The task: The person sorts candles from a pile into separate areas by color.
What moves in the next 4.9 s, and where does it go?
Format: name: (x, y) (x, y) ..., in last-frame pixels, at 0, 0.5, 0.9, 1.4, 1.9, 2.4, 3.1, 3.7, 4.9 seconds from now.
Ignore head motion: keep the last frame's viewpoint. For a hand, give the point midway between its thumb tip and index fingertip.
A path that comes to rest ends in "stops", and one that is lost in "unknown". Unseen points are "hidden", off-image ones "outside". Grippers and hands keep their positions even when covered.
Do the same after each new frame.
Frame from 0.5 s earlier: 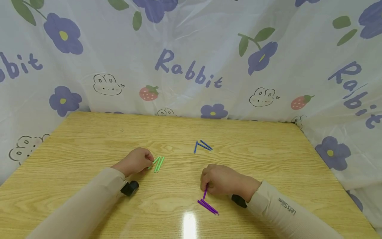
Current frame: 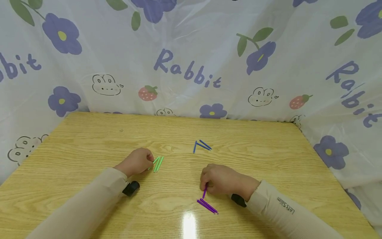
left hand: (148, 163) (149, 164) (149, 163) (152, 157) (164, 155) (178, 163) (191, 179) (195, 192) (196, 202)

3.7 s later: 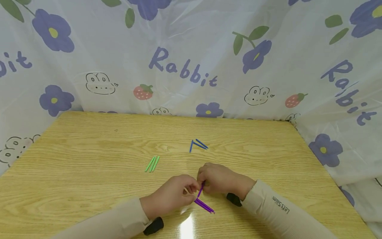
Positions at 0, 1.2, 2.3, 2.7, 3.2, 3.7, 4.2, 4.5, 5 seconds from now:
purple candle: (201, 190) (202, 187) (202, 187) (202, 187) (203, 186) (202, 177) (212, 166) (217, 161) (229, 155)
left hand: (191, 192) (192, 202) (192, 203) (192, 203) (193, 203) (192, 202) (193, 203) stops
right hand: (197, 185) (196, 186) (197, 186) (197, 185) (197, 185) (199, 177) (208, 166) (214, 162) (224, 157)

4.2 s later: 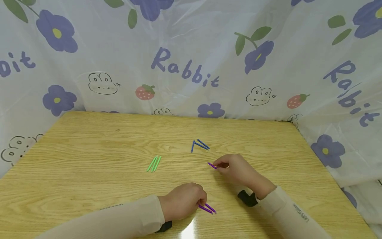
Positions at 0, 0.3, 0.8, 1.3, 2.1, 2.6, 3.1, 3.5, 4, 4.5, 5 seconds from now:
purple candle: (213, 166) (219, 162) (230, 156) (236, 157) (244, 159) (246, 160) stops
right hand: (210, 167) (215, 163) (225, 157) (231, 157) (238, 158) stops

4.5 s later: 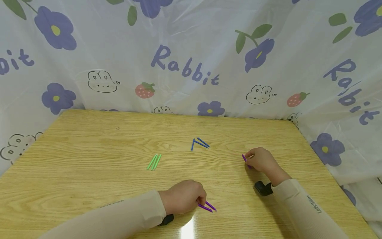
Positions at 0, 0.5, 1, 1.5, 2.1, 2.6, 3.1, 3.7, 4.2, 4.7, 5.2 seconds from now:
purple candle: (209, 205) (209, 205) (209, 205) (209, 205) (209, 205) (209, 205) (209, 203) (209, 202) (209, 202) (210, 198) (214, 181)
right hand: (240, 158) (239, 158) (231, 164) (219, 178) (208, 190) (206, 196) (204, 201) (203, 201) (203, 201) (206, 197) (213, 183)

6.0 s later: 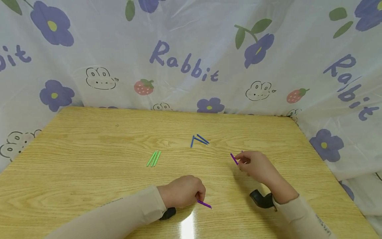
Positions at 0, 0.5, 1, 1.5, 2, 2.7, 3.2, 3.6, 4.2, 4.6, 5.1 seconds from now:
purple candle: (235, 159) (243, 155) (248, 154) stops
purple candle: (204, 204) (204, 204) (204, 204) (204, 204) (204, 204) (204, 204) (204, 199) (205, 194) (210, 179) (215, 173) (222, 166)
left hand: (192, 199) (192, 199) (193, 198) (192, 198) (192, 198) (192, 198) (191, 197) (193, 192) (201, 179) (206, 173) (214, 166)
right hand: (230, 161) (238, 157) (243, 155) stops

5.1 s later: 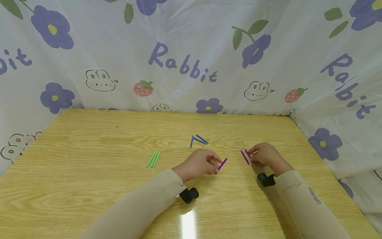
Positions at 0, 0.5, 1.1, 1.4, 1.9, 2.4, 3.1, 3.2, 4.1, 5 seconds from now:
purple candle: (221, 165) (227, 162) (231, 160) (232, 160) (234, 159) (238, 158) stops
left hand: (213, 166) (219, 162) (225, 160) (225, 160) (228, 160) (232, 158) stops

